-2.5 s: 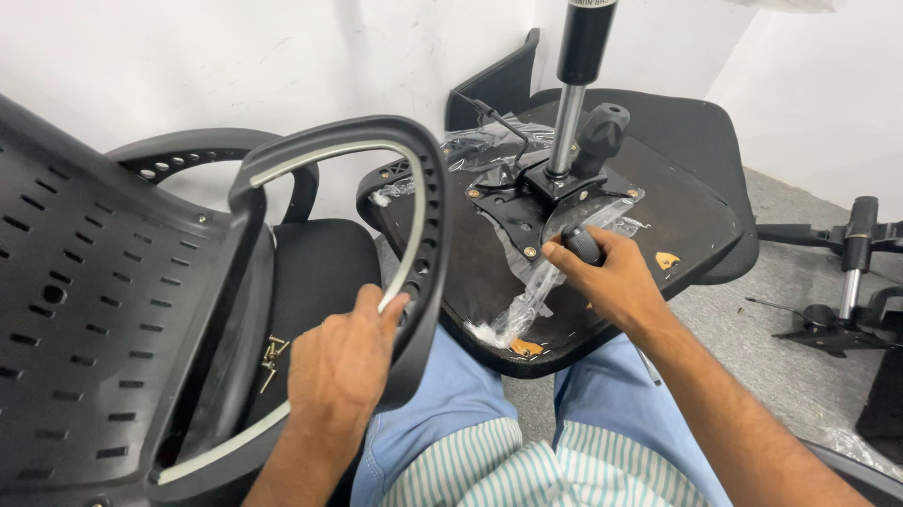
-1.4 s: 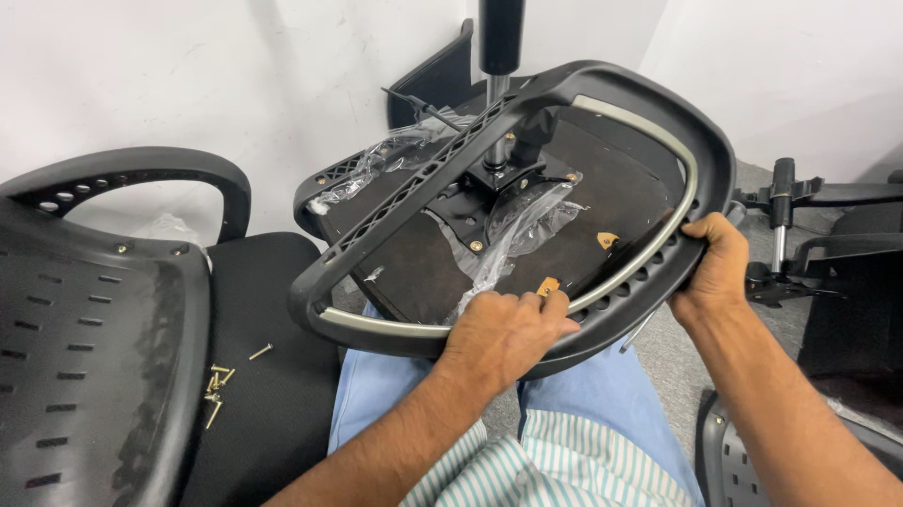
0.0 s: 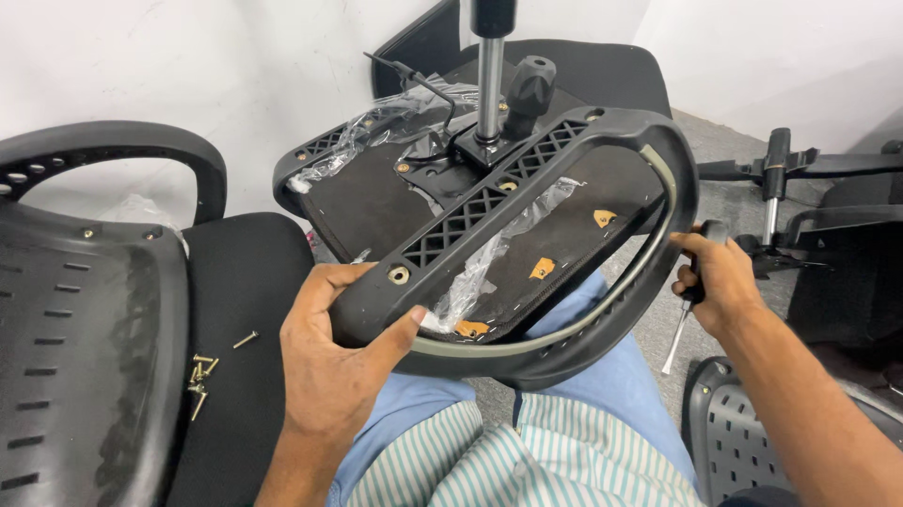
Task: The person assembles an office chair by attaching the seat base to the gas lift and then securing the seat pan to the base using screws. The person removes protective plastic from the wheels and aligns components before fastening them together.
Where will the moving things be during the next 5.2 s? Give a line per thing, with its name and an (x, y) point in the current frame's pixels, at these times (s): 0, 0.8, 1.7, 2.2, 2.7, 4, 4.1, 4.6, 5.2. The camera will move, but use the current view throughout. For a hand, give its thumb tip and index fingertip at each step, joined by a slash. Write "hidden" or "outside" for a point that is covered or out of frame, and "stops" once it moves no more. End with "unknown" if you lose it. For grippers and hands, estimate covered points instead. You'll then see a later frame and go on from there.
black plastic loop armrest: (501, 204) (498, 208) (517, 208) (516, 237) (511, 250) (538, 262) stops
chair seat with gas lift: (473, 197) (466, 199) (466, 196) (469, 190) (465, 189) (464, 182) (463, 184) (461, 179) (459, 175)
black-handled screwdriver: (696, 282) (585, 304) (577, 289) (576, 285) (577, 294) (584, 292) stops
left hand: (420, 311)/(389, 278) (418, 310)/(389, 276) (443, 294)/(410, 263) (454, 302)/(422, 270) (455, 314)/(421, 283) (444, 281)/(375, 258) (447, 283)/(377, 255) (442, 304)/(434, 276) (460, 265)/(450, 269)
right hand: (676, 239)/(690, 236) (562, 248)/(576, 270) (541, 243)/(563, 248) (545, 238)/(556, 245) (562, 235)/(559, 245) (548, 241)/(554, 265) stops

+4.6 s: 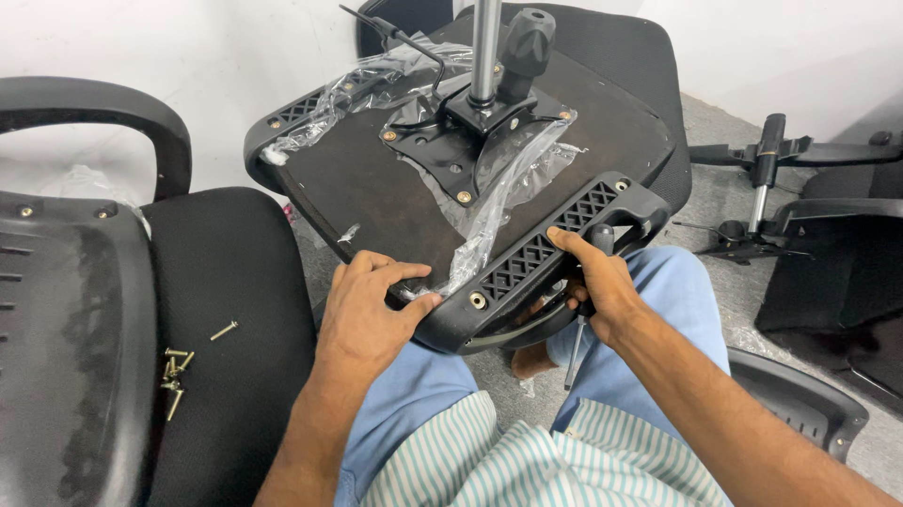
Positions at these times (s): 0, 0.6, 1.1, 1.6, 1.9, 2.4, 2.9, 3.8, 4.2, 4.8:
left hand: (436, 301)/(427, 271) (456, 259)/(444, 263) (478, 292)/(460, 269) (500, 333)/(474, 291) (500, 337)/(472, 293) (491, 345)/(465, 300) (492, 345)/(465, 302) (495, 340)/(469, 294) stops
right hand: (555, 234)/(559, 258) (557, 234)/(559, 257) (558, 235)/(561, 253) (559, 233)/(561, 257) (555, 241)/(559, 260) (550, 244)/(553, 265) (549, 244)/(554, 268) (547, 241)/(551, 264) (549, 242)/(552, 259) (540, 259)/(555, 272)

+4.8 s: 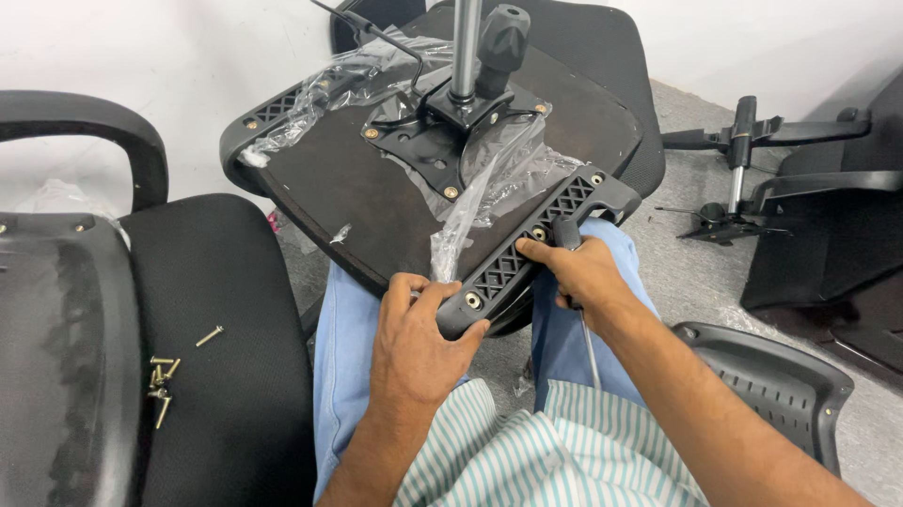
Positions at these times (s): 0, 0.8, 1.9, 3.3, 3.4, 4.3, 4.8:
black plastic loop armrest: (522, 255) (526, 245) (527, 235) (527, 238) (526, 233) (535, 243) (540, 239)
black-handled screwdriver: (574, 279) (513, 280) (504, 281) (507, 275) stops
brass screw: (209, 337) (209, 337) (209, 337) (215, 271) (316, 254) (469, 298) (475, 306)
left hand: (484, 329)/(454, 288) (481, 325)/(452, 284) (480, 335)/(453, 289) (227, 275)/(227, 255) (322, 263)/(318, 240) (468, 298)/(475, 281) (471, 304)/(482, 287)
right hand: (523, 248)/(539, 261) (501, 307)/(469, 266) (500, 317)/(467, 276) (504, 319)/(469, 275) (504, 317)/(469, 273) (509, 320)/(477, 272) (510, 324)/(475, 277)

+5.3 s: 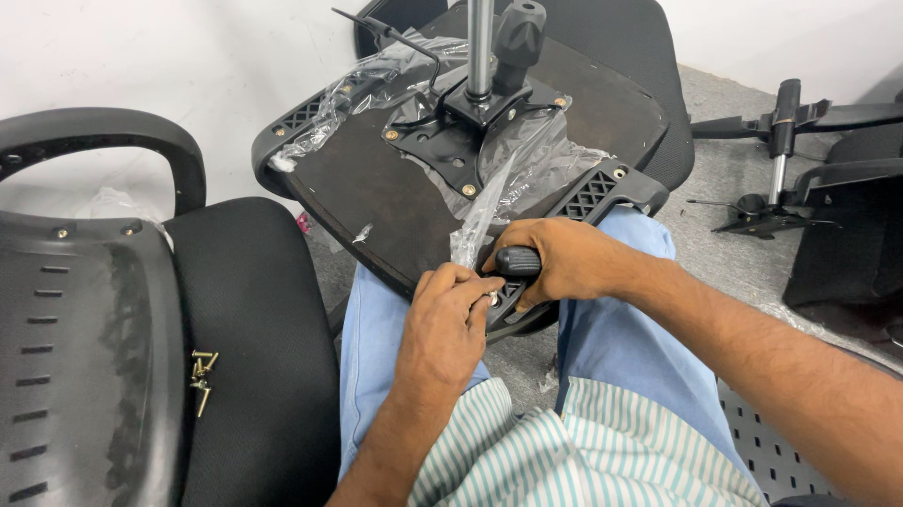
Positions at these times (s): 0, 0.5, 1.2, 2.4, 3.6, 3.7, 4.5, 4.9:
black-handled screwdriver: (521, 262) (521, 261) (523, 264) (525, 265) (518, 276) (518, 284) (507, 278) (503, 275)
left hand: (490, 302)/(497, 276) (460, 297)/(439, 279) (456, 268)/(449, 291) (482, 284)/(404, 302) (484, 277)/(400, 303) (484, 277)/(398, 303) (478, 275)/(412, 298) (481, 276)/(412, 299)
right hand: (526, 313)/(492, 265) (526, 312)/(490, 267) (526, 310)/(489, 267) (524, 309)/(489, 265) (493, 307)/(490, 276) (499, 304)/(489, 284) (488, 297)/(497, 284) (480, 296)/(494, 283)

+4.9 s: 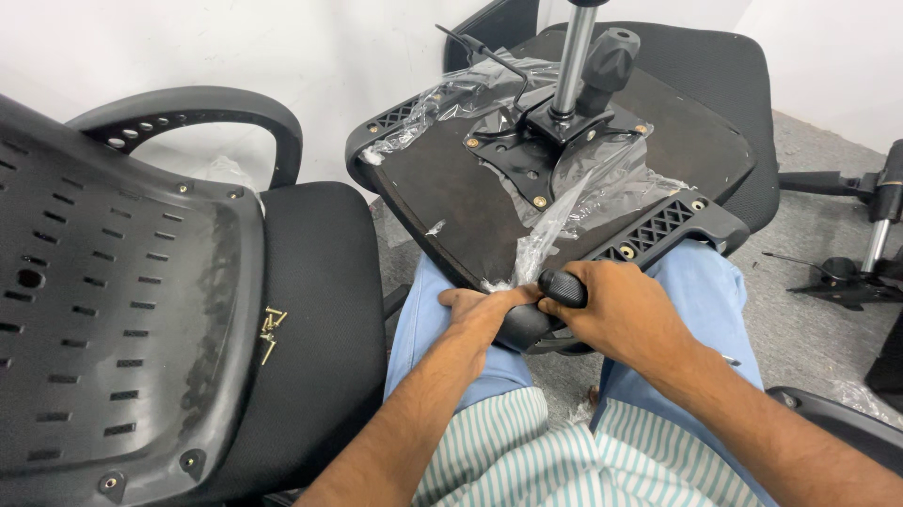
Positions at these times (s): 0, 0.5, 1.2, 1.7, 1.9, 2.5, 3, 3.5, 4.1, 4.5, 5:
black plastic loop armrest: (617, 255) (618, 253) (603, 272) (604, 274) (605, 275) (600, 278) (598, 279) (600, 278) (597, 280) stops
black-handled screwdriver: (567, 290) (566, 290) (638, 217) (657, 208) (635, 217) (612, 230) (596, 230) (615, 232) (595, 232) (615, 225) (621, 223)
left hand: (542, 289)/(469, 302) (540, 288)/(466, 301) (545, 292)/(456, 302) (544, 295)/(464, 303) (544, 295)/(463, 305) (546, 296)/(455, 304) (545, 296)/(452, 303) (545, 296)/(449, 305) (545, 295)/(450, 304) (545, 295)/(452, 302) (542, 305)/(469, 300)
right hand: (543, 306)/(557, 297) (551, 307)/(559, 295) (628, 245)/(623, 162) (665, 234)/(702, 143) (638, 245)/(654, 165) (630, 256)/(615, 187) (614, 258)/(603, 183) (622, 271)/(649, 193) (617, 263)/(607, 192) (614, 257)/(634, 181) (612, 265)/(638, 178)

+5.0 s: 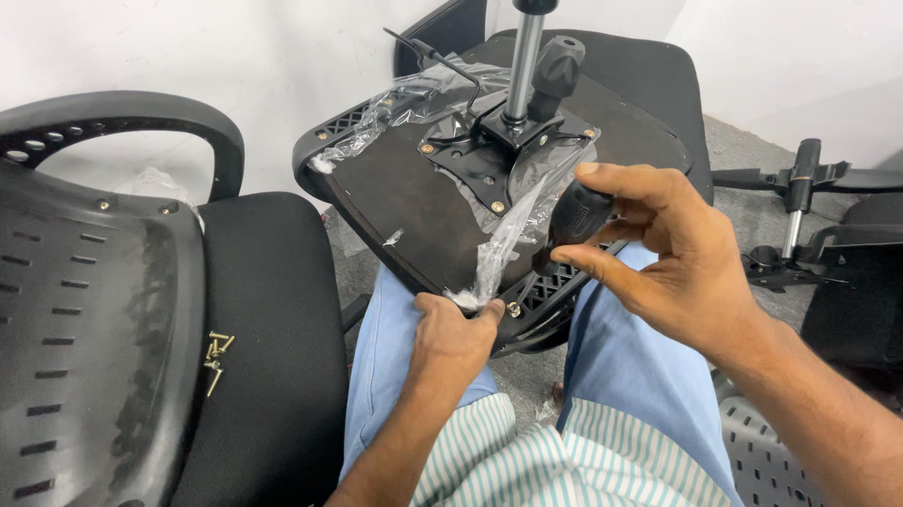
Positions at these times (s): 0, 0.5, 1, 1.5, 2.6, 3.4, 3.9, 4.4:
black-handled screwdriver: (573, 223) (577, 229) (584, 235) (600, 225) (578, 222) (606, 226) (589, 228) (595, 224)
left hand: (505, 305)/(432, 304) (525, 337)/(505, 296) stops
right hand: (567, 264)/(586, 177) (561, 262)/(587, 186) (583, 269)/(599, 198) (594, 258)/(636, 185) (565, 256)/(586, 173) (570, 249)/(650, 176) (557, 254)/(631, 178) (568, 236)/(638, 184)

